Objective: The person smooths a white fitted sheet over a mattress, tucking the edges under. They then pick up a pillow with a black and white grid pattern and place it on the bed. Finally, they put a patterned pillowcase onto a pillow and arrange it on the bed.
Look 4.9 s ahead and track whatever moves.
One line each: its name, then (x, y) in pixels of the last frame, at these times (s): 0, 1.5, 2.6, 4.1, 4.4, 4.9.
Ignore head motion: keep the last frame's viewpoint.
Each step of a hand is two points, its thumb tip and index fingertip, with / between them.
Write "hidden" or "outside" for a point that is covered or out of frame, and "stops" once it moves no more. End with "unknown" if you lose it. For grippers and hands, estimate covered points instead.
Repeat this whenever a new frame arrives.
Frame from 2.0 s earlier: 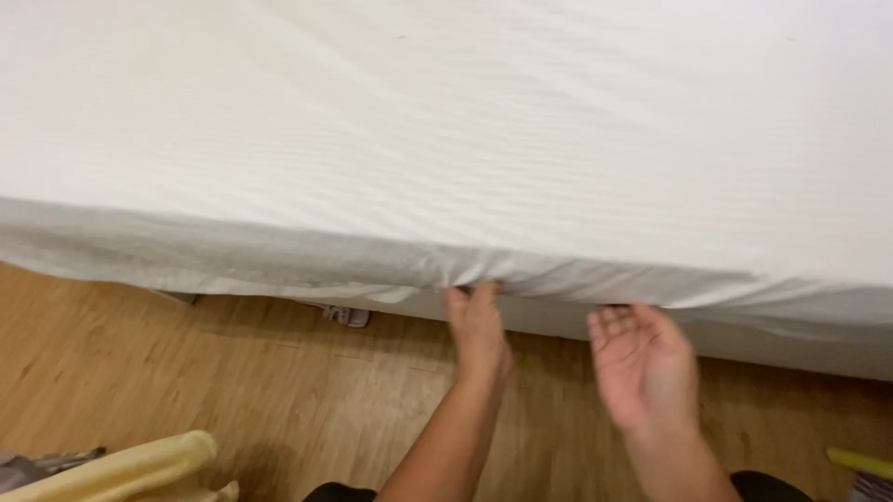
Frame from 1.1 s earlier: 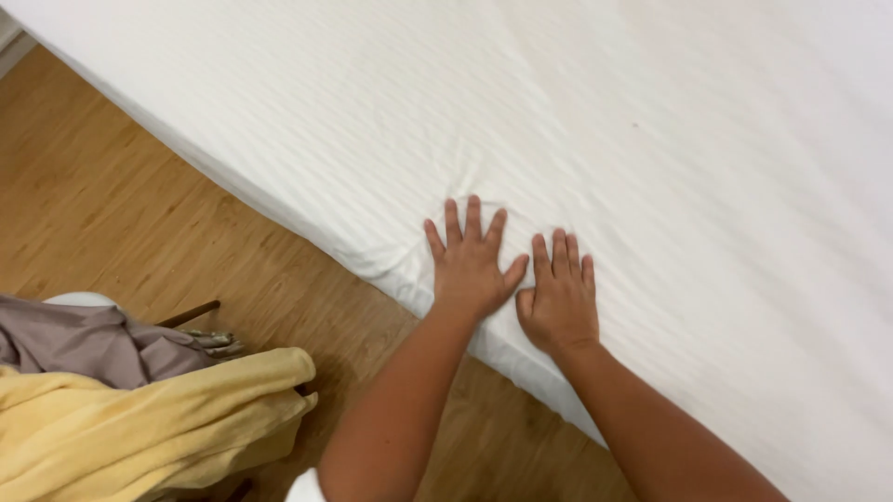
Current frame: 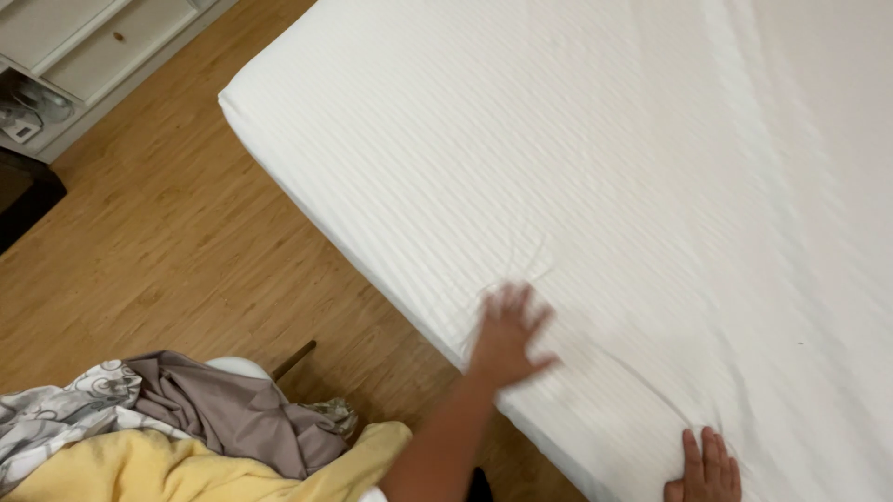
white fitted sheet: (614, 195) outside outside outside outside outside
left hand: (559, 362)/(549, 306) (375, 84)/(366, 48) (359, 17)/outside (338, 28)/outside (347, 10)/(377, 37) (346, 12)/(375, 40)
right hand: (683, 472)/(690, 428) (383, 89)/(427, 49) (365, 48)/(411, 11) (321, 33)/(347, 37) (312, 44)/(333, 51) (332, 80)/(362, 111)

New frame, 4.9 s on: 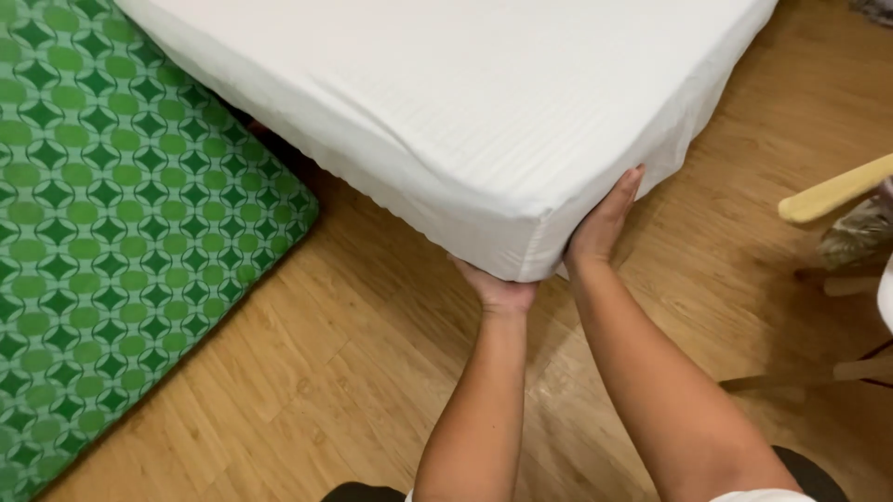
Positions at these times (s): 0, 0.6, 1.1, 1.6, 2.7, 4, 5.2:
white fitted sheet: (474, 91) (467, 62) (472, 54) (463, 58) (536, 54) (558, 21) outside
left hand: (443, 248)/(479, 213) (435, 223)/(493, 170) (486, 237)/(521, 209) (537, 230)/(553, 231) (716, 217)/(721, 213) (758, 134)/(726, 111) (756, 87)/(737, 79)
right hand: (636, 175)/(641, 163) (660, 164)/(611, 121) (641, 184)/(605, 159) (628, 183)/(615, 185) (709, 172)/(695, 187) (786, 42)/(733, 64) (781, 14)/(748, 24)

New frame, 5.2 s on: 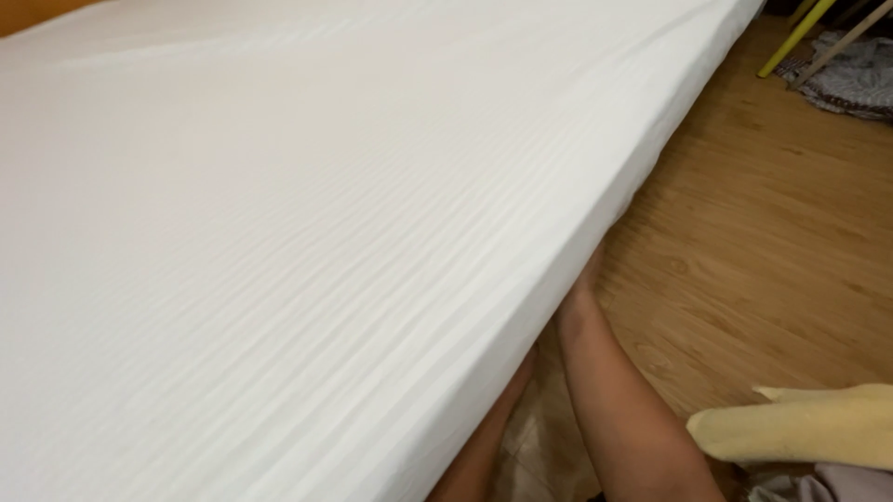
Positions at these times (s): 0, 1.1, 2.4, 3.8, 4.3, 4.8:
white fitted sheet: (307, 202) (312, 199) (36, 349) (84, 303) (152, 272) (138, 247)
left hand: (562, 332)/(548, 299) (586, 314)/(553, 260) outside outside outside outside
right hand: (588, 217)/(563, 208) (602, 162)/(577, 167) outside/(211, 433) outside outside (143, 412)/(189, 402)

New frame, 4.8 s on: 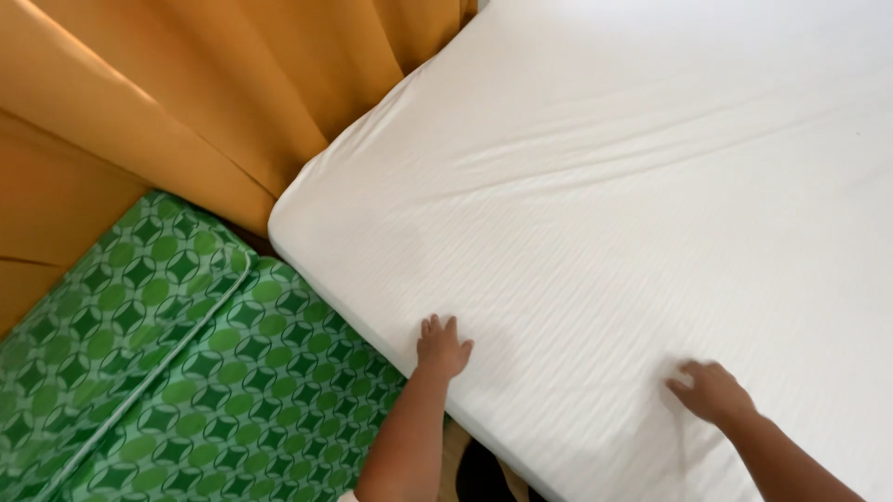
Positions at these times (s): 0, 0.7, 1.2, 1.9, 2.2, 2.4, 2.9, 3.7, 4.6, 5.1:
white fitted sheet: (642, 237) (536, 170) (523, 177) (511, 173) (499, 163) (487, 160) (487, 164) (539, 169) (566, 181) (585, 170)
left hand: (472, 343)/(451, 317) (432, 200)/(421, 180) (395, 161)/(376, 153) (370, 190)/(369, 193) (370, 193)/(368, 191) (356, 207)/(358, 202) (343, 224)/(344, 235) (357, 194)/(353, 203) (412, 162)/(403, 158) (420, 130)/(412, 131)
right hand: (666, 380)/(684, 370) (467, 185)/(488, 170) (412, 151)/(418, 139) (403, 152)/(406, 152) (389, 164)/(400, 166) (401, 168)/(403, 164) (378, 168)/(388, 175) (460, 237)/(472, 214) (501, 212)/(506, 194) (488, 163)/(507, 150)

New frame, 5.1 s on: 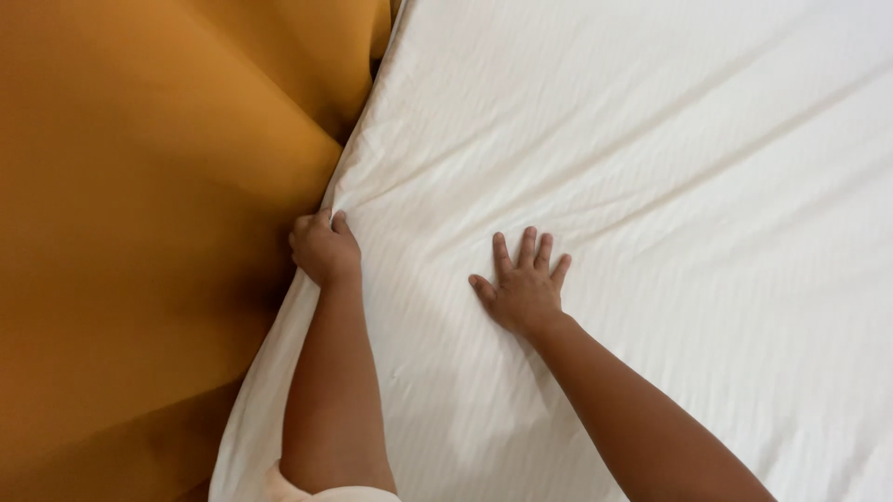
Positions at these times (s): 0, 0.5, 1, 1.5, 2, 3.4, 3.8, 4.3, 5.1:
white fitted sheet: (642, 223) (671, 227) (670, 292) (875, 433) outside outside stops
left hand: (341, 217)/(328, 217) (353, 223)/(349, 205) (390, 310)/(346, 282) outside outside outside outside outside unknown
right hand: (474, 277)/(502, 234) (472, 289)/(492, 241) (724, 394)/(747, 348) outside outside outside outside unknown

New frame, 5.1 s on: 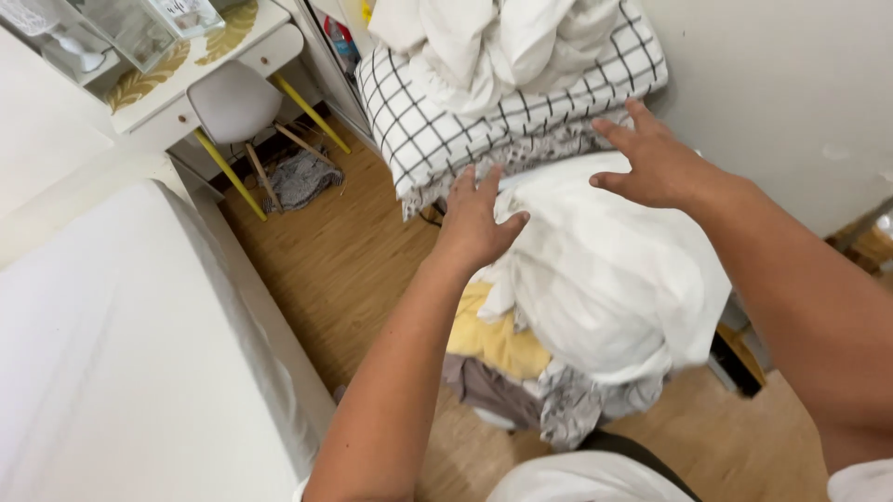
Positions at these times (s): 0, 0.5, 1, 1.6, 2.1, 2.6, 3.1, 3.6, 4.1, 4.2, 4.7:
crumpled white sheet: (495, 42) (495, 42) (485, 23) (505, 51) (548, 170) (558, 141) (580, 261) (574, 300) (559, 286) (556, 278) (539, 291)
left hand: (526, 217)/(495, 162) (538, 131)/(505, 89) (520, 140)/(490, 100) (527, 141)/(473, 101) (495, 183)/(451, 151) (492, 232)/(456, 201) (530, 183)/(499, 162) (554, 235)/(529, 219) (583, 349)/(543, 297) (569, 351)/(535, 301) (545, 257)/(541, 228)
right hand: (594, 186)/(596, 125) (538, 101)/(545, 27) (519, 67)/(529, 42) (587, 104)/(578, 58) (562, 156)/(599, 82) (583, 178)/(614, 107) (582, 228)/(604, 159) (593, 292)/(589, 254) (547, 299)/(535, 253) (542, 300)/(534, 249) (608, 229)/(593, 218)

